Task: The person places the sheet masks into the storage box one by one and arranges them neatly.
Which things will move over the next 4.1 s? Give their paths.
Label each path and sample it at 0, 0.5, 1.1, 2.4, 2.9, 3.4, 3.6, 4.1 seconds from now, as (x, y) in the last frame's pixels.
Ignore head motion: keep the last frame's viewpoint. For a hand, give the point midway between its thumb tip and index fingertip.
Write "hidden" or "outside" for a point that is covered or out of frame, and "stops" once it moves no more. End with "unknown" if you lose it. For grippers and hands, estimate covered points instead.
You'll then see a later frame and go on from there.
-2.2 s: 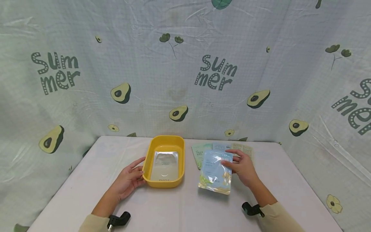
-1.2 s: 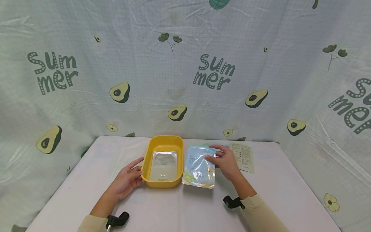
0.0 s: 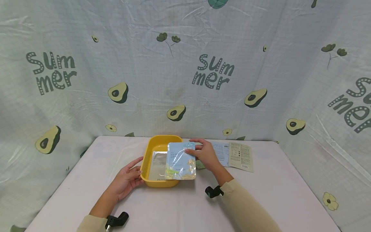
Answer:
light blue sheet mask packet with floral print: (181, 161) (176, 159) (171, 158) (165, 161) (164, 162) stops
right hand: (185, 146) (180, 144) (176, 143) (169, 146) (169, 149) (169, 151) stops

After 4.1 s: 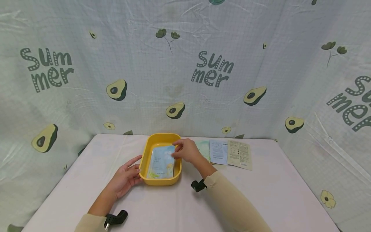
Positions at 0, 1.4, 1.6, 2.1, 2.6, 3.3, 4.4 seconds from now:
right hand: (169, 150) (186, 152) (189, 153) (201, 156) (216, 157) (233, 153) (240, 147)

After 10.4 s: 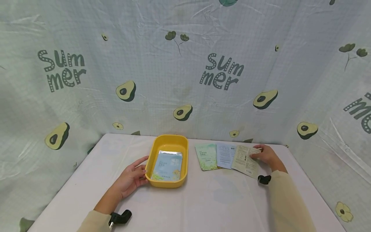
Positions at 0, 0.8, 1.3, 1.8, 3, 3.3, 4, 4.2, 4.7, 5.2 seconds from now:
beige sheet mask packet with printed text: (246, 161) (247, 160) (244, 160) (242, 163) (237, 169) (234, 169) (225, 174) (223, 175) (217, 176) (209, 175)
right hand: (250, 153) (252, 148) (250, 149) (247, 152) (241, 153) (239, 154) (230, 157) (227, 158) (220, 158) (213, 157)

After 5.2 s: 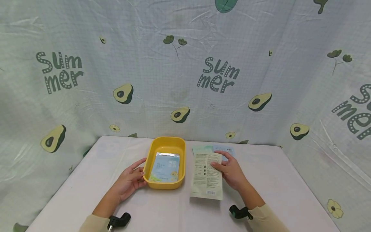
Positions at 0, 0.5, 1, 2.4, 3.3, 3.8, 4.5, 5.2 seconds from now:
beige sheet mask packet with printed text: (207, 175) (203, 173) (197, 168) (180, 159) (170, 158) (168, 157) (166, 162) (165, 163)
right hand: (210, 158) (207, 153) (201, 150) (185, 143) (174, 141) (171, 140) (169, 147) (171, 149)

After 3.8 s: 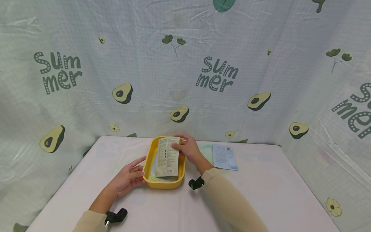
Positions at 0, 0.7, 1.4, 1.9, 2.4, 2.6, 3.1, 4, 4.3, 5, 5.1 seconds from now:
beige sheet mask packet with printed text: (168, 157) (165, 162) (165, 163) (165, 163) (165, 164) (166, 164) (165, 164) (165, 167) stops
right hand: (171, 140) (169, 147) (170, 149) (172, 150) (173, 150) (174, 150) (173, 150) (184, 148) (189, 149) (198, 148) (199, 148)

